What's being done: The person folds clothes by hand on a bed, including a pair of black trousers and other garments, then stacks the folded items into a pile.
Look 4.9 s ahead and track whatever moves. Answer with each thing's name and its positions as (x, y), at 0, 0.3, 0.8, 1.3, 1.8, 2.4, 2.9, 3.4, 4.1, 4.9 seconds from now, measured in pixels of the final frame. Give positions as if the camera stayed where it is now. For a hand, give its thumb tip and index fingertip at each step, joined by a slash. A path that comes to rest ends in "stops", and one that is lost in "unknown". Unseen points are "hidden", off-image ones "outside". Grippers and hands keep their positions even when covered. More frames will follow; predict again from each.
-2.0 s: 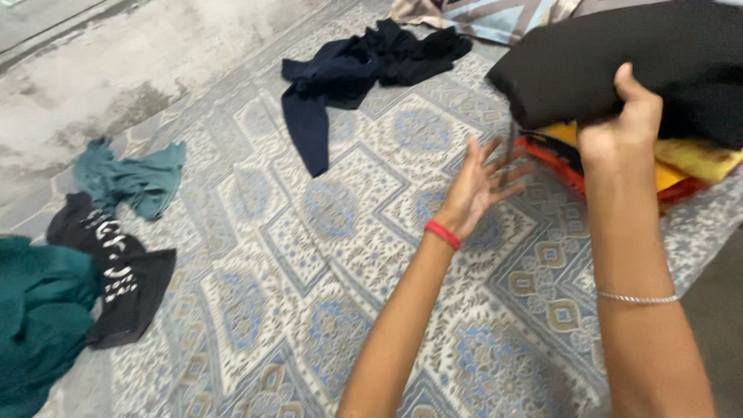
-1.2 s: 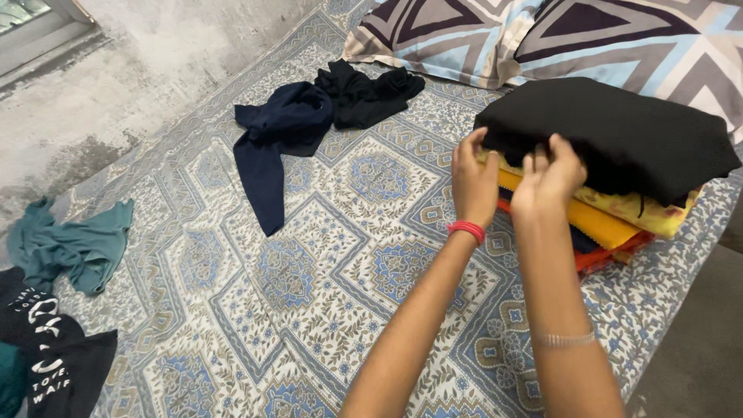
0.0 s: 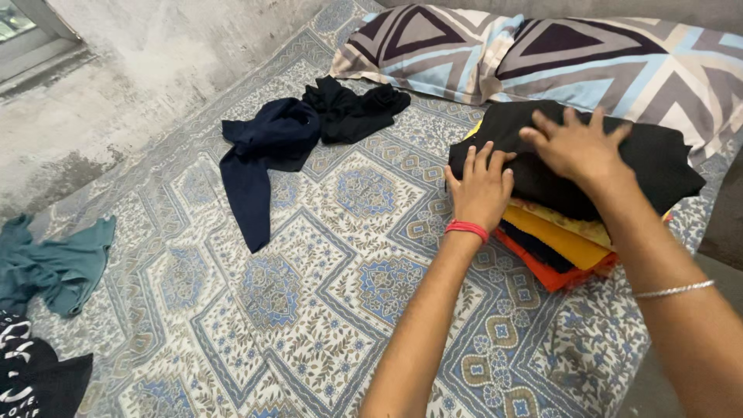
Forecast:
folded black trousers: (577, 157) (579, 156) (557, 159) (569, 152) (569, 152) hidden hidden hidden hidden hidden
navy blue track pants: (266, 144) (266, 144) (266, 144) (266, 144) (266, 144) (266, 144) (248, 150) (235, 156) (203, 221) (204, 296)
left hand: (509, 173)/(507, 155) (525, 181)/(475, 143) (521, 183)/(474, 144) (541, 207)/(518, 153) (469, 263)/(449, 212) (303, 303)/(283, 274) (260, 286)/(246, 264) (251, 302)/(244, 273) (177, 386)/(198, 367) (156, 405)/(183, 382)
right hand: (524, 133)/(535, 111) (510, 138)/(514, 114) (592, 166)/(619, 146) (575, 160)/(604, 142) (458, 229)/(469, 195) (294, 291)/(293, 264) (262, 242)/(264, 219) (276, 303)/(275, 301) (225, 369)/(213, 367) outside

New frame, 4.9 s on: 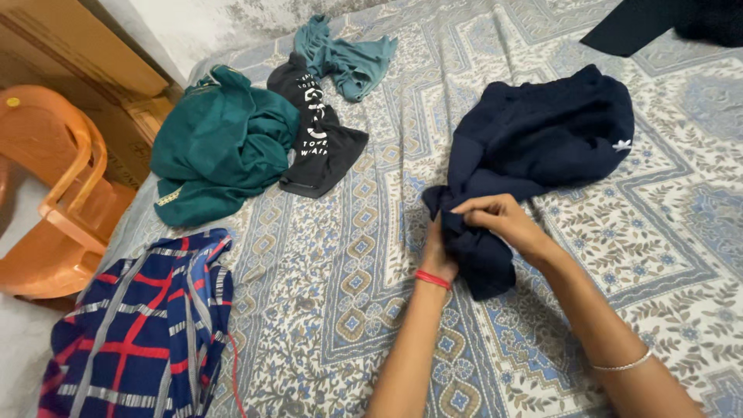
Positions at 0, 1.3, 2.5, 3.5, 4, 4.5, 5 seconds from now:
navy blue track pants: (534, 142) (526, 183) (516, 204) (513, 214) (510, 215) (504, 225) (511, 230)
left hand: (443, 206)/(461, 203) (452, 205)/(423, 202) (431, 188)/(434, 173) (414, 188)/(407, 178) (393, 183)/(394, 181) (399, 188)/(399, 186) (384, 192)/(393, 191)
right hand: (472, 221)/(458, 217) (613, 197)/(636, 205) (557, 182)/(557, 139) (598, 173)/(610, 162) (571, 175)/(561, 139) (563, 189)/(558, 169) (579, 181)/(581, 161)

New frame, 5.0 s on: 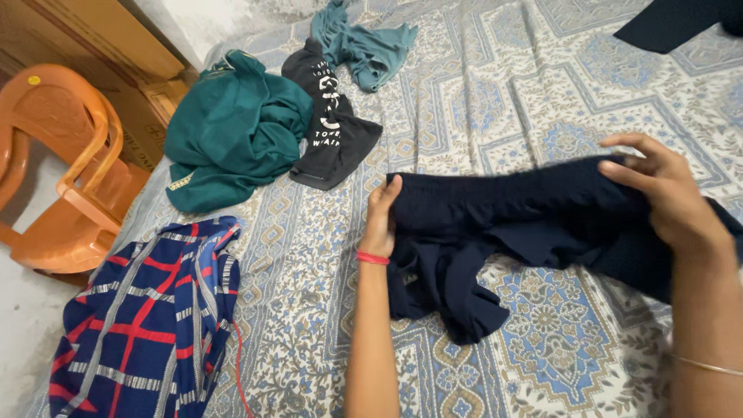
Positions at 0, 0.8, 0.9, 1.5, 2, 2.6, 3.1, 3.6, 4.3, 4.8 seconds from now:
navy blue track pants: (528, 223) (515, 229) (513, 228) (511, 212) (470, 191) (507, 198) (492, 201) (483, 195) stops
left hand: (397, 179)/(406, 179) (502, 186)/(488, 171) (503, 188)/(490, 174) (443, 156)/(435, 151) (321, 161)/(312, 157) (333, 217)/(337, 213) (333, 211)/(334, 208) (317, 215)/(315, 209) (314, 213)/(311, 209) (296, 218)/(300, 213)
right hand: (605, 174)/(609, 152) (512, 178)/(527, 163) (514, 176)/(529, 164) (491, 212)/(482, 194) (532, 232)/(504, 220) (532, 140)/(525, 133) (555, 111)/(544, 98) (499, 223)/(493, 188) (510, 154)/(511, 152) (498, 264)/(497, 240)

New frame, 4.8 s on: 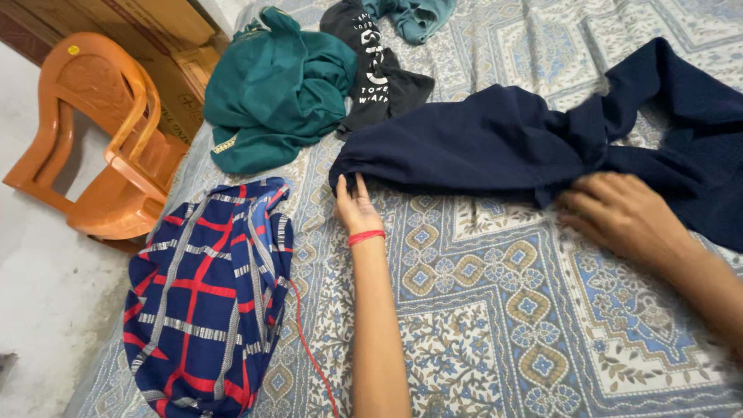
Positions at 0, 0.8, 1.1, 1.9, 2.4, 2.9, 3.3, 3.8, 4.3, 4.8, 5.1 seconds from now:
navy blue track pants: (546, 145) (555, 149) (546, 149) (541, 160) (550, 157) (551, 165) (557, 165) (559, 164) (558, 165) (567, 165) (567, 169)
left hand: (342, 178)/(345, 174) (343, 181)/(339, 183) (343, 184)/(337, 183) (347, 186)/(332, 190) (354, 183)/(319, 182) (546, 253)/(555, 224) (536, 229)/(542, 218) (538, 238)/(538, 228) (548, 255)/(548, 227) (537, 234)/(535, 223) (524, 241)/(527, 225)
right hand: (563, 223)/(564, 198) (601, 180)/(607, 175) (535, 227)/(531, 198) (568, 172)/(554, 149) (585, 241)/(542, 231) (594, 232)/(578, 222) (575, 234)/(596, 234) (556, 243)/(551, 208) (640, 208)/(603, 186) (581, 244)/(579, 221) (589, 245)/(583, 217)

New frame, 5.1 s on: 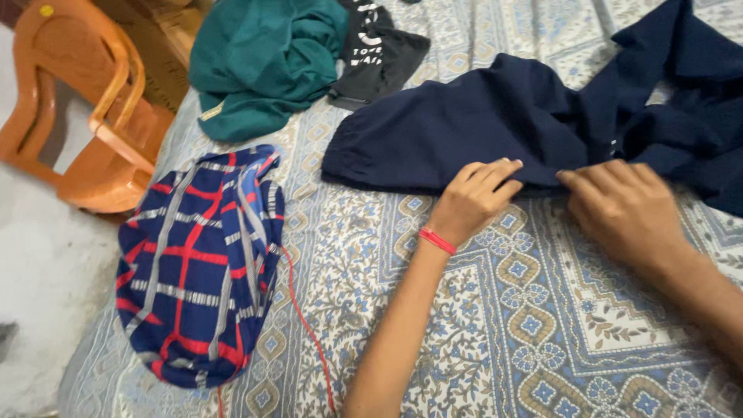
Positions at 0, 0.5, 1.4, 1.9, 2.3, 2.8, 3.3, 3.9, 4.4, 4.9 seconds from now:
navy blue track pants: (551, 128) (538, 115) (486, 109) (487, 142) (491, 149) (492, 149) (505, 156) (520, 153) (529, 157) (540, 158)
left hand: (509, 203)/(512, 186) (336, 176)/(348, 159) (293, 181)/(297, 167) (387, 166)/(403, 144) (524, 160)/(517, 131) (529, 160)/(517, 131) (537, 165)/(531, 128) (562, 194)/(578, 160) (624, 177)/(636, 143) (634, 94)/(624, 70)
right hand: (572, 203)/(566, 175) (631, 77)/(638, 71) (516, 155)/(503, 141) (504, 210)/(494, 194) (729, 111)/outside outside outside outside outside outside

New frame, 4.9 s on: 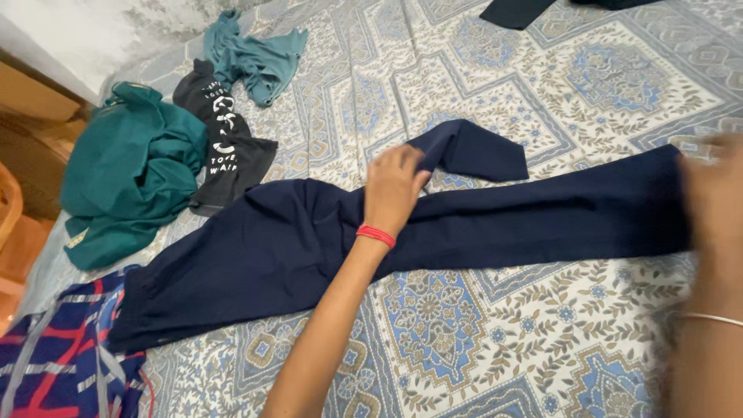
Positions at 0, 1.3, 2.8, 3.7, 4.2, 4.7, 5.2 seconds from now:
navy blue track pants: (377, 235) (369, 234) (393, 224) (411, 220) (406, 223) (411, 221) (415, 218)
left hand: (426, 174)/(412, 156) (345, 65)/(355, 58) (510, 254)/(516, 218) (498, 242)/(496, 232) (497, 238)/(497, 228) (507, 254)/(506, 240) (435, 275)/(449, 264)
right hand: (651, 158)/(669, 150) (537, 159)/(543, 152) (603, 168)/(599, 158) (676, 146)/(700, 157) (670, 151)/(693, 142) (739, 190)/outside (738, 208)/outside

